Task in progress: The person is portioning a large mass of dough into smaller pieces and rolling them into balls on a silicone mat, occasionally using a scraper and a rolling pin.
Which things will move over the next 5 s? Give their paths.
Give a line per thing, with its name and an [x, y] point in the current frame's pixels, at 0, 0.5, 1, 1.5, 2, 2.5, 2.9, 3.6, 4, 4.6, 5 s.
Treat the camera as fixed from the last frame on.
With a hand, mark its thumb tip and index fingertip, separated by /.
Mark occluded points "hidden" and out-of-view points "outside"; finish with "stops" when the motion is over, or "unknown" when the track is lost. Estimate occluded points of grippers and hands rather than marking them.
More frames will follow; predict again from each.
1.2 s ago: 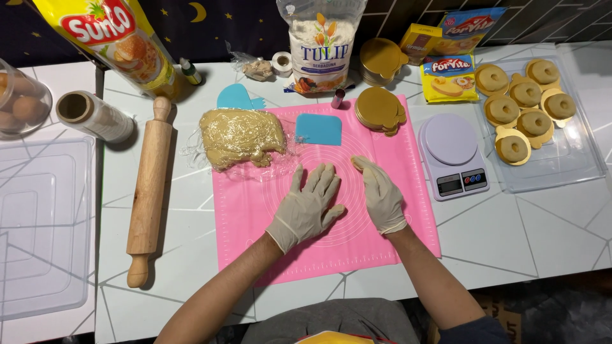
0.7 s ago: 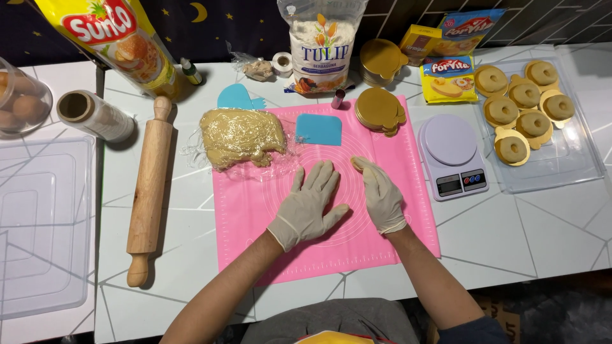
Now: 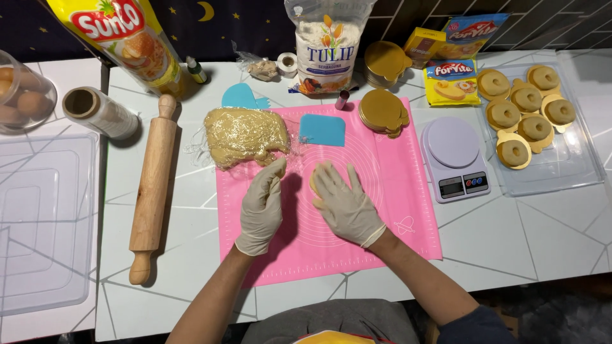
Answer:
left hand: [278, 180]/[282, 164] [298, 189]/[301, 170] [334, 215]/[335, 187] [347, 207]/[339, 177] [349, 203]/[342, 175] [282, 189]/[288, 164] [290, 192]/[300, 171] [329, 207]/[330, 179] [344, 203]/[339, 175] [297, 186]/[308, 165] [309, 206]/[321, 180]
right hand: [315, 203]/[315, 176] [308, 214]/[310, 181] [373, 169]/[367, 149] [373, 167]/[365, 151] [374, 166]/[365, 152] [329, 195]/[331, 168] [309, 211]/[313, 178] [365, 172]/[361, 154] [361, 173]/[356, 156] [337, 202]/[327, 181] [327, 219]/[322, 193]

